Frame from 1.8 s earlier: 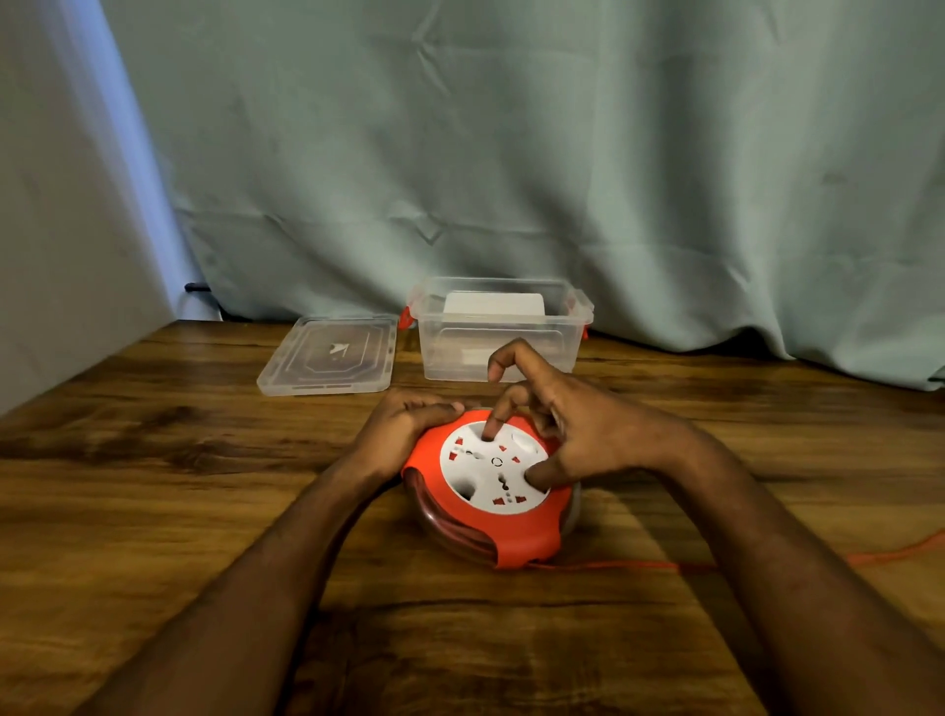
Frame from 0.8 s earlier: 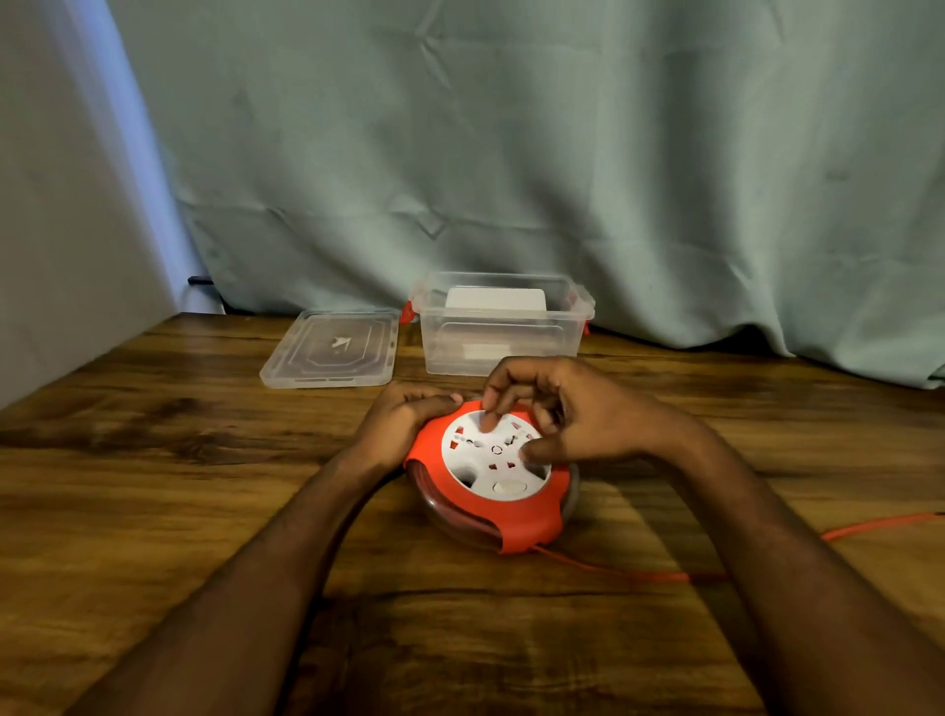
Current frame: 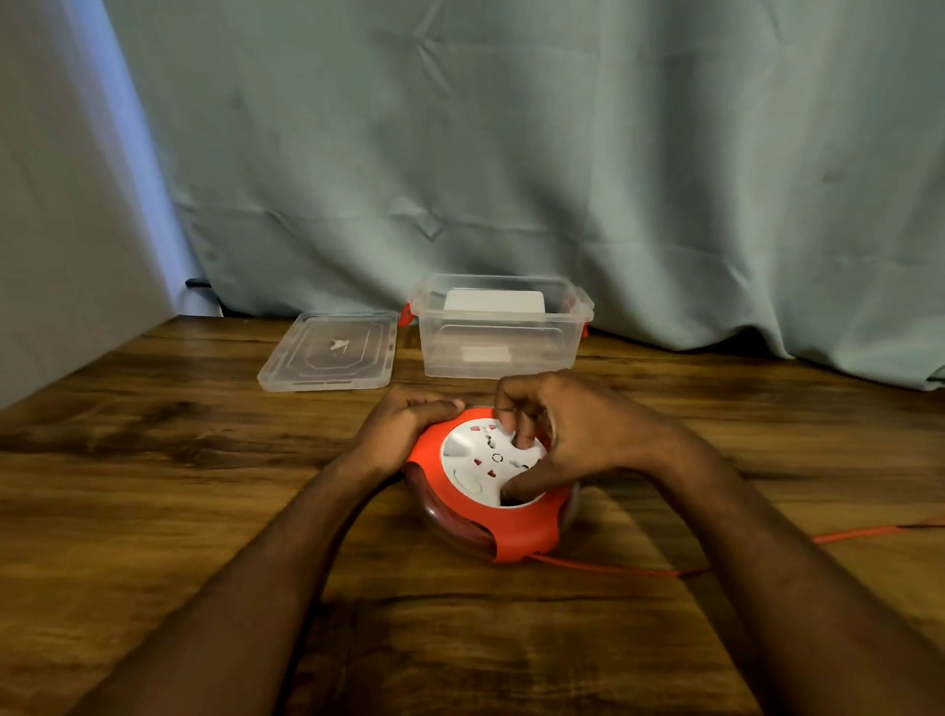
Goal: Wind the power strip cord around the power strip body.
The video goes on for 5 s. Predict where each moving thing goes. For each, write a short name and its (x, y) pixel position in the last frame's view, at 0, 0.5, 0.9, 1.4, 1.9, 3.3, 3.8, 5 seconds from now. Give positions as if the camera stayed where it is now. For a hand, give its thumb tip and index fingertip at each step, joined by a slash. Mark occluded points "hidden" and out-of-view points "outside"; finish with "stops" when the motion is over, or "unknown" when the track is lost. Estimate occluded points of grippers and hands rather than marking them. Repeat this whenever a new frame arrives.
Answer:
red and white round power strip reel: (493, 477) (493, 477) (492, 477) (492, 478) (490, 477) (492, 474) (494, 474) (553, 563)
left hand: (459, 405)/(475, 412) (456, 405)/(474, 414) (458, 405)/(472, 417) (460, 404)/(471, 418) (458, 404)/(473, 415) (458, 404)/(475, 410) (459, 403)/(474, 405) (529, 477)/(539, 466)
right hand: (503, 498)/(511, 434) (486, 454)/(491, 443) (528, 479)/(482, 390) (500, 498)/(493, 410) (464, 459)/(495, 446) (472, 456)/(505, 445) (507, 492)/(499, 398) (520, 379)/(540, 366)

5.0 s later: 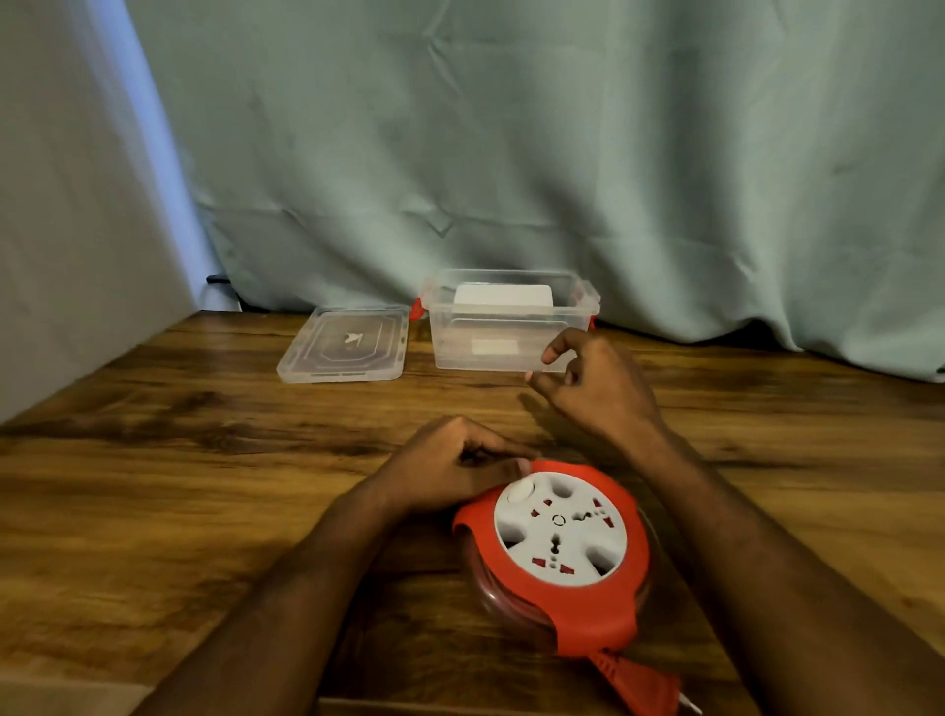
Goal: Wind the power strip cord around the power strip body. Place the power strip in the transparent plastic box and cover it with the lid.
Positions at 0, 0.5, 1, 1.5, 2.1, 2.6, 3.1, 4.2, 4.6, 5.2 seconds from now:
red and white round power strip reel: (555, 545) (555, 547) (555, 547) (551, 537) (542, 532) (490, 212) (490, 368) (494, 377) stops
transparent plastic box with red latches: (508, 320) (507, 323) (506, 349) (506, 385) stops
transparent plastic lid: (349, 344) (349, 344) (349, 344) (349, 344) (349, 344) (349, 344) (349, 344) (351, 345) (332, 292) (486, 282)
left hand: (533, 464)/(543, 454) (459, 346)/(451, 327) (431, 384)/(431, 359) (431, 418)/(384, 376) (432, 426)/(393, 349) (433, 427)/(394, 346) (446, 431)/(395, 345) (350, 387)/(355, 358) (316, 299)/(310, 297) (347, 258)/(372, 256)
right hand: (526, 371)/(545, 359) (550, 349)/(596, 314) (568, 399)/(591, 362) (556, 458)/(599, 410) (555, 517)/(558, 458) (487, 220)/(474, 105) (492, 347)/(484, 299) (516, 391)/(518, 370) (514, 392)/(512, 368) (621, 251)/(641, 238)

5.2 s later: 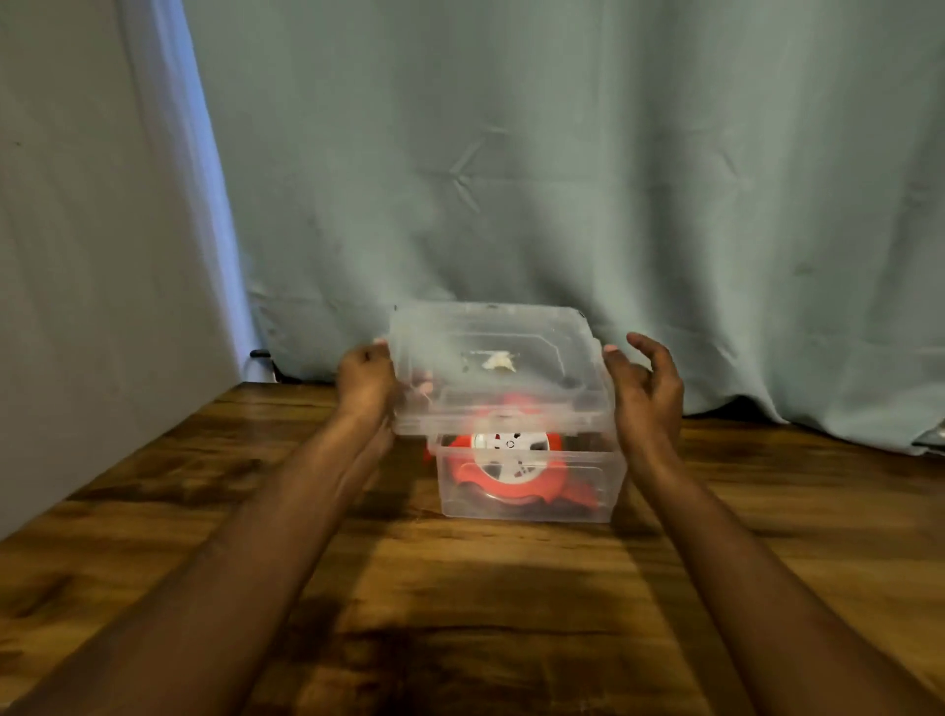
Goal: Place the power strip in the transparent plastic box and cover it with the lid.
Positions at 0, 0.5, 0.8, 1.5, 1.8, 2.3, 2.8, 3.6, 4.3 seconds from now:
transparent plastic lid: (501, 368) (524, 422) (525, 420) (527, 423) (530, 422) (526, 422) (522, 423) (525, 424) (518, 405)
left hand: (390, 353)/(410, 351) (451, 403)/(434, 391) (445, 404)/(453, 399) (462, 394)/(453, 360) (472, 399)/(457, 379) (469, 402)/(452, 380) (447, 405)/(435, 407) (434, 394)/(449, 377) (481, 419)/(470, 426)
right hand: (612, 349)/(629, 336) (603, 407)/(617, 395) (605, 408)/(593, 393) (560, 401)/(563, 379) (593, 400)/(611, 404) (606, 397)/(627, 406) (612, 394)/(628, 395) (622, 393)/(622, 394) (562, 409)/(577, 432)

